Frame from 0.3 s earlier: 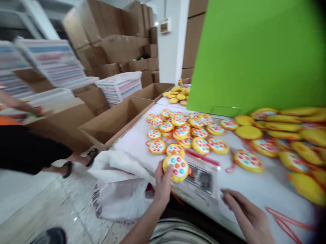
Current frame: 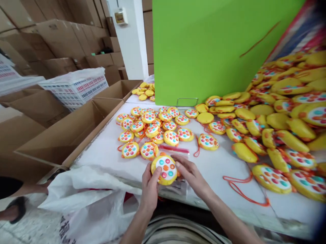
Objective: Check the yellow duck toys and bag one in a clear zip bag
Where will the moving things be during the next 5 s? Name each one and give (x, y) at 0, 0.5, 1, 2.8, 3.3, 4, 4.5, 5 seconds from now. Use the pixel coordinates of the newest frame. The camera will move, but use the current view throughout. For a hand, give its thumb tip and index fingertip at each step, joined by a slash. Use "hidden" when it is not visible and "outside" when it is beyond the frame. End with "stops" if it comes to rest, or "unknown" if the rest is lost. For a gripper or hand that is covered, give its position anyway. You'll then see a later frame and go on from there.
yellow duck toy with colored buttons: (165, 169) (172, 173) (169, 172) (158, 131) (162, 127) stops
yellow duck toy with colored buttons: (208, 142) (208, 142) (208, 142) hidden hidden (177, 150) (177, 155) (175, 155)
left hand: (159, 166)/(157, 159) (173, 167)/(169, 158) (173, 159)/(169, 154) (166, 127)/(159, 124) (156, 127)/(155, 128) (172, 142)/(173, 138) (181, 156)/(174, 144) (170, 147)/(171, 145)
right hand: (174, 161)/(169, 157) (178, 162)/(175, 163) (184, 160)/(179, 158) (203, 135)/(203, 131) unknown

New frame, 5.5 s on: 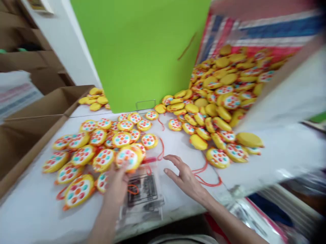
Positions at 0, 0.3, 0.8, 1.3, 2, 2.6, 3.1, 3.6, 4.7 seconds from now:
yellow duck toy with colored buttons: (128, 158) (138, 153) stops
yellow duck toy with colored buttons: (218, 158) (218, 158) (215, 159) (163, 185) (159, 186) (120, 144) (106, 143) stops
yellow duck toy with colored buttons: (199, 142) (199, 142) (199, 142) (199, 142) (199, 142) (199, 142) (198, 139) (165, 172) (152, 176)
left hand: (126, 160)/(123, 155) (122, 155)/(125, 152) (157, 169)/(157, 168) (160, 170)/(158, 167) (163, 192)/(158, 169) (120, 153)/(120, 149) (139, 163)/(138, 160) (160, 167)/(160, 162) (145, 172)/(151, 170)
right hand: (167, 168)/(165, 158) (210, 160)/(214, 151) (208, 166)/(212, 150) (168, 196)/(164, 166) (160, 176)/(156, 168) (183, 153)/(182, 146) (197, 141)/(198, 136) (167, 164)/(161, 163) (158, 182)/(151, 167)

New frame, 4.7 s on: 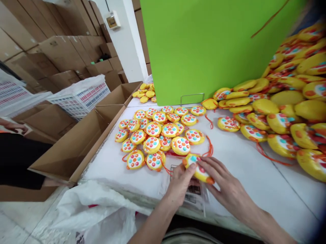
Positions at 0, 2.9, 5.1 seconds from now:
yellow duck toy with colored buttons: (199, 169) (237, 154) (195, 158)
clear zip bag with red strip: (193, 190) (184, 192) (194, 191)
left hand: (193, 163)/(196, 163) (169, 161)/(173, 157) (193, 177)/(197, 176)
right hand: (204, 177)/(198, 160) (190, 178)/(184, 171) (204, 160)/(194, 155)

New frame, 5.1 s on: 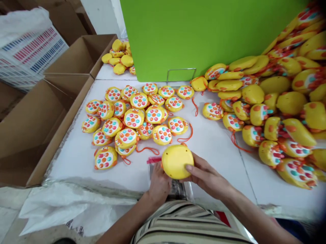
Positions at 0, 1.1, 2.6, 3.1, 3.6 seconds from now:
yellow duck toy with colored buttons: (177, 161) (176, 182) (176, 182) (174, 176) (173, 176)
thin pink peel-off strip: hidden hidden (224, 150) (198, 138) (198, 138)
left hand: (172, 172)/(177, 169) (162, 161)/(162, 164) (162, 166)/(161, 172) (161, 161)/(161, 164) (158, 163)/(158, 164)

